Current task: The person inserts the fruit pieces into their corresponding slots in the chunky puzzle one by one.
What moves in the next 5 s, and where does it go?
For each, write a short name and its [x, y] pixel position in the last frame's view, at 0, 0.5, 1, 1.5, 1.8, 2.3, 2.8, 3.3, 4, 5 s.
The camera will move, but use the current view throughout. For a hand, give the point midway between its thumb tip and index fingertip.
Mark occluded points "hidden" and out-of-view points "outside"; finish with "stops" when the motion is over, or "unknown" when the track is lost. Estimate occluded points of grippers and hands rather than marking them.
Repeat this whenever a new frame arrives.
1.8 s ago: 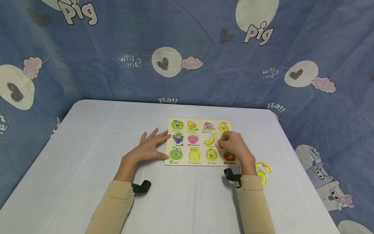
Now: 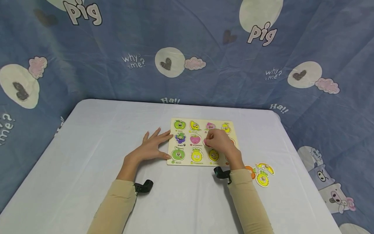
pink strawberry puzzle piece: [206, 142] [205, 142] [201, 141] [198, 141] [197, 140] stops
right hand: [200, 142] [198, 141] [196, 140] [193, 139] [192, 139] [189, 138] [187, 138] [186, 137] [188, 137] [193, 138]

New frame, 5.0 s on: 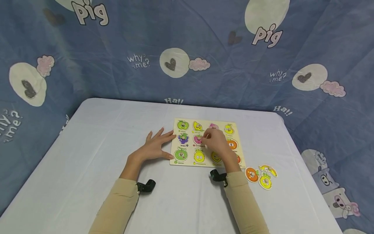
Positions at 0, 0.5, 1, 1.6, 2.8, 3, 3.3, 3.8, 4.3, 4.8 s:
right hand: [196, 138] [204, 138] [208, 138] [213, 139] [225, 141] [226, 142] [229, 143] [234, 144] [238, 146] [241, 149]

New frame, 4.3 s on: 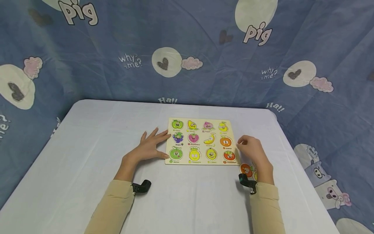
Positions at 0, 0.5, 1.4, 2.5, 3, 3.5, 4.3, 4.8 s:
yellow banana puzzle piece: [264, 166] [264, 166] [264, 166] [264, 166] [263, 166] [262, 165] [257, 159] [253, 156]
right hand: [232, 144] [235, 146] [246, 153] [254, 162] [255, 164] [255, 164] [250, 161] [247, 158]

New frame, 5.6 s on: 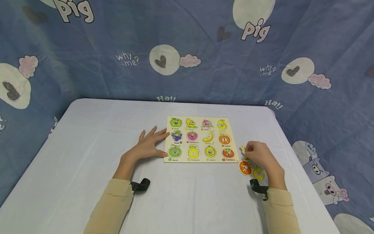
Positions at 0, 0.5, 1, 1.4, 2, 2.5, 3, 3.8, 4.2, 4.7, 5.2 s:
yellow banana puzzle piece: [245, 152] [240, 151] [235, 150] [231, 149] [228, 147] [224, 145] [219, 142] [215, 140] [213, 139] stops
right hand: [239, 154] [235, 152] [230, 150] [227, 148] [222, 147] [220, 145] [214, 144] [208, 141] [207, 139] stops

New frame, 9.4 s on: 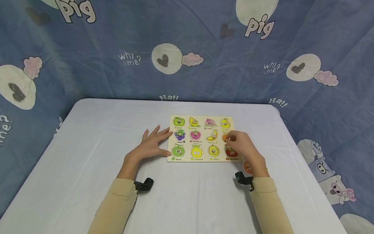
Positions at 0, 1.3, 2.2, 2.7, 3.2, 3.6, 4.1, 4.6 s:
right hand: [219, 140] [230, 148] [235, 154] [236, 158] [238, 161] [240, 163] [242, 165] [243, 165]

